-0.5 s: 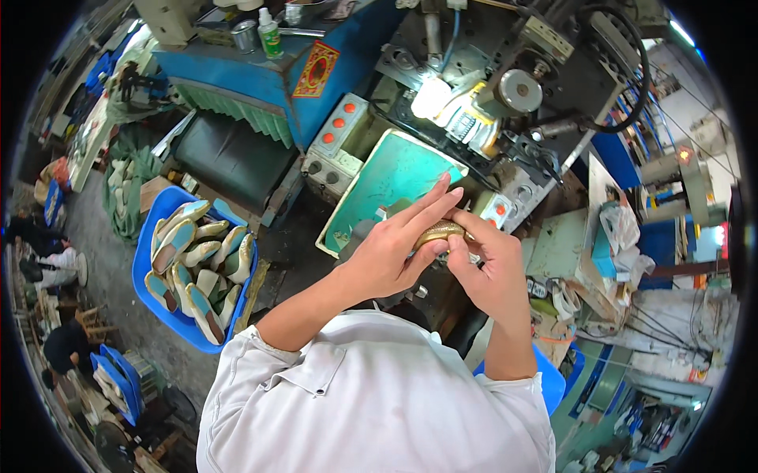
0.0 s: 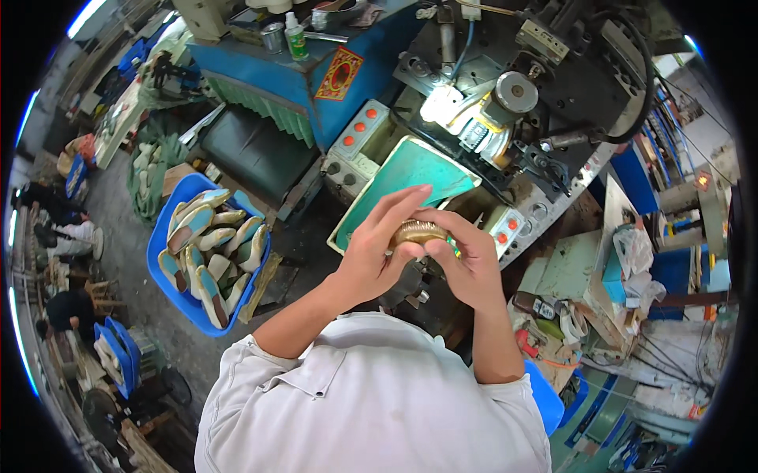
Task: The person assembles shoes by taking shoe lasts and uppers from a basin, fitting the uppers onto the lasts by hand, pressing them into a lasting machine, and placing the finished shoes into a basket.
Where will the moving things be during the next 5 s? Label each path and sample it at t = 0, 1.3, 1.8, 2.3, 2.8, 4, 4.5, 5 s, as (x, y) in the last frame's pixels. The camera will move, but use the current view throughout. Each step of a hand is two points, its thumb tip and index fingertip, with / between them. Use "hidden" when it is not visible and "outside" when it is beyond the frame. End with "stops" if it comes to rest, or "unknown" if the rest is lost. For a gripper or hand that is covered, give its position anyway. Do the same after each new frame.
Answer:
beige shoe on last with teal and brown sole: (419, 234) (179, 283) stops
black strap with pouch: hidden hidden hidden hidden hidden (399, 393) (375, 437) (354, 471)
left hand: (427, 247)/(426, 191) (175, 273)/(166, 269) (199, 258)/(195, 246) (310, 358)/(317, 356) (340, 391)/(341, 383) (275, 316)/(286, 319) (242, 370)/(243, 372) (250, 330)/(251, 330)
right hand: (426, 243)/(421, 213) (313, 220)/(311, 204) (310, 324)/(314, 319) (330, 369)/(333, 366) (353, 390)/(351, 383) (411, 374)/(400, 374) (334, 455)/(333, 460) outside

